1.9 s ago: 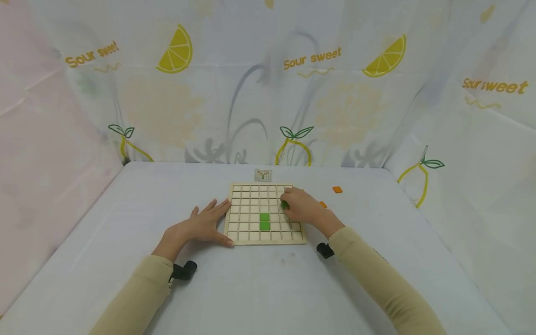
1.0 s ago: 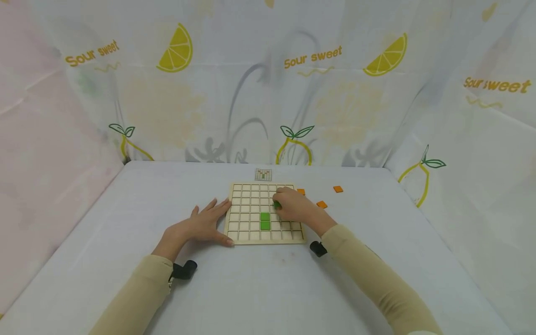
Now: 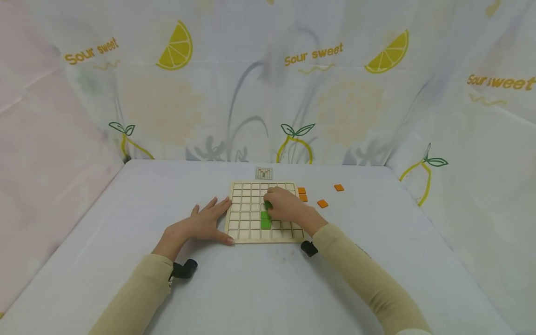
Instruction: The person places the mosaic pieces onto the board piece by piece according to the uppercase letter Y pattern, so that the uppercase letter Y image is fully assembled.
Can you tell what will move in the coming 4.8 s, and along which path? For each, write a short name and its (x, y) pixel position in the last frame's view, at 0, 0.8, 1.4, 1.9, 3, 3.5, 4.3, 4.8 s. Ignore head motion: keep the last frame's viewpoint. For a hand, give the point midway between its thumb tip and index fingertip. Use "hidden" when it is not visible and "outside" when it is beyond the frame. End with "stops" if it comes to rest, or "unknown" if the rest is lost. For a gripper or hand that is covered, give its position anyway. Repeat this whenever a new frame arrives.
right hand: (264, 208) (262, 209) (261, 210) (261, 210) (264, 206) (271, 205) (284, 206) (287, 205)

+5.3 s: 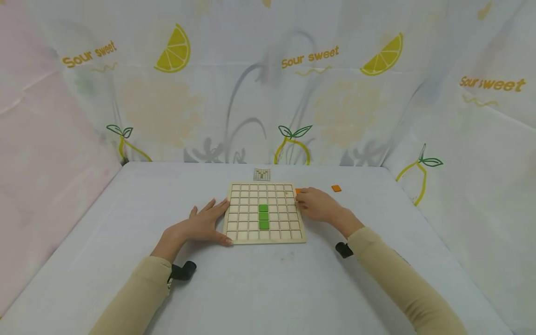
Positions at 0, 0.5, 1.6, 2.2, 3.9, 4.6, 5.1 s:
orange square mosaic tile: hidden hidden (322, 205) (322, 205) (313, 203) (303, 202) (296, 200)
right hand: (295, 206) (302, 206) (317, 209) (318, 210) (308, 207) (299, 205) (290, 203)

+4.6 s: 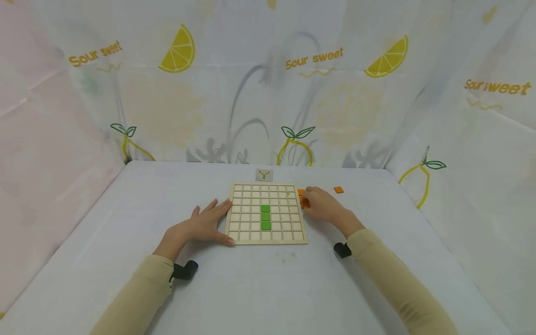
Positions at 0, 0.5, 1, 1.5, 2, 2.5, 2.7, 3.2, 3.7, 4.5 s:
orange square mosaic tile: (306, 203) (298, 201) (294, 199) (288, 199) (280, 197) (271, 195) (268, 195) (261, 194) (257, 192) (251, 192)
right hand: (301, 206) (292, 204) (288, 204) (283, 203) (275, 201) (266, 199) (262, 199) (255, 197) (251, 196) (246, 196)

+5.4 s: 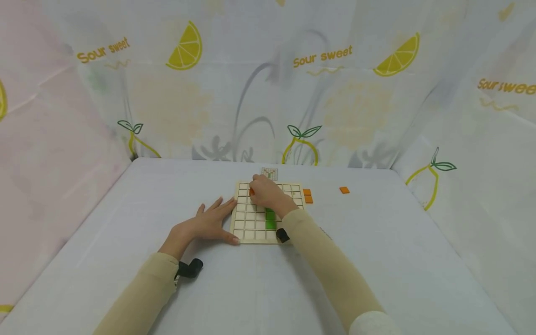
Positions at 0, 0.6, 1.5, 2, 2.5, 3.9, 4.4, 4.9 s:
right hand: (248, 194) (246, 194) (251, 192) (258, 193) (267, 195) (290, 197) (298, 198) (301, 200)

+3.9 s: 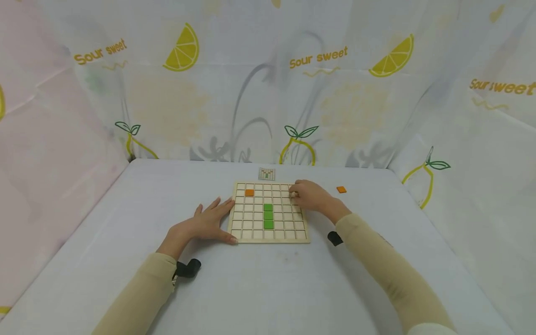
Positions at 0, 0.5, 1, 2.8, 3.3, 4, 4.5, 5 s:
right hand: (287, 196) (295, 198) (299, 200) (302, 200) (303, 202) (302, 200) (297, 198) (291, 198)

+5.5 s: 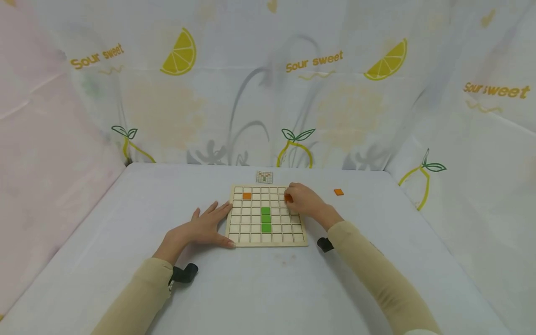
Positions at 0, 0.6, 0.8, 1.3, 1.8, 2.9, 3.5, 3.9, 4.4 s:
orange square mosaic tile: (288, 197) (282, 200) (279, 200) (274, 200) (269, 199) (258, 199) stops
right hand: (282, 202) (276, 203) (273, 204) (269, 203) (263, 203) (252, 203) stops

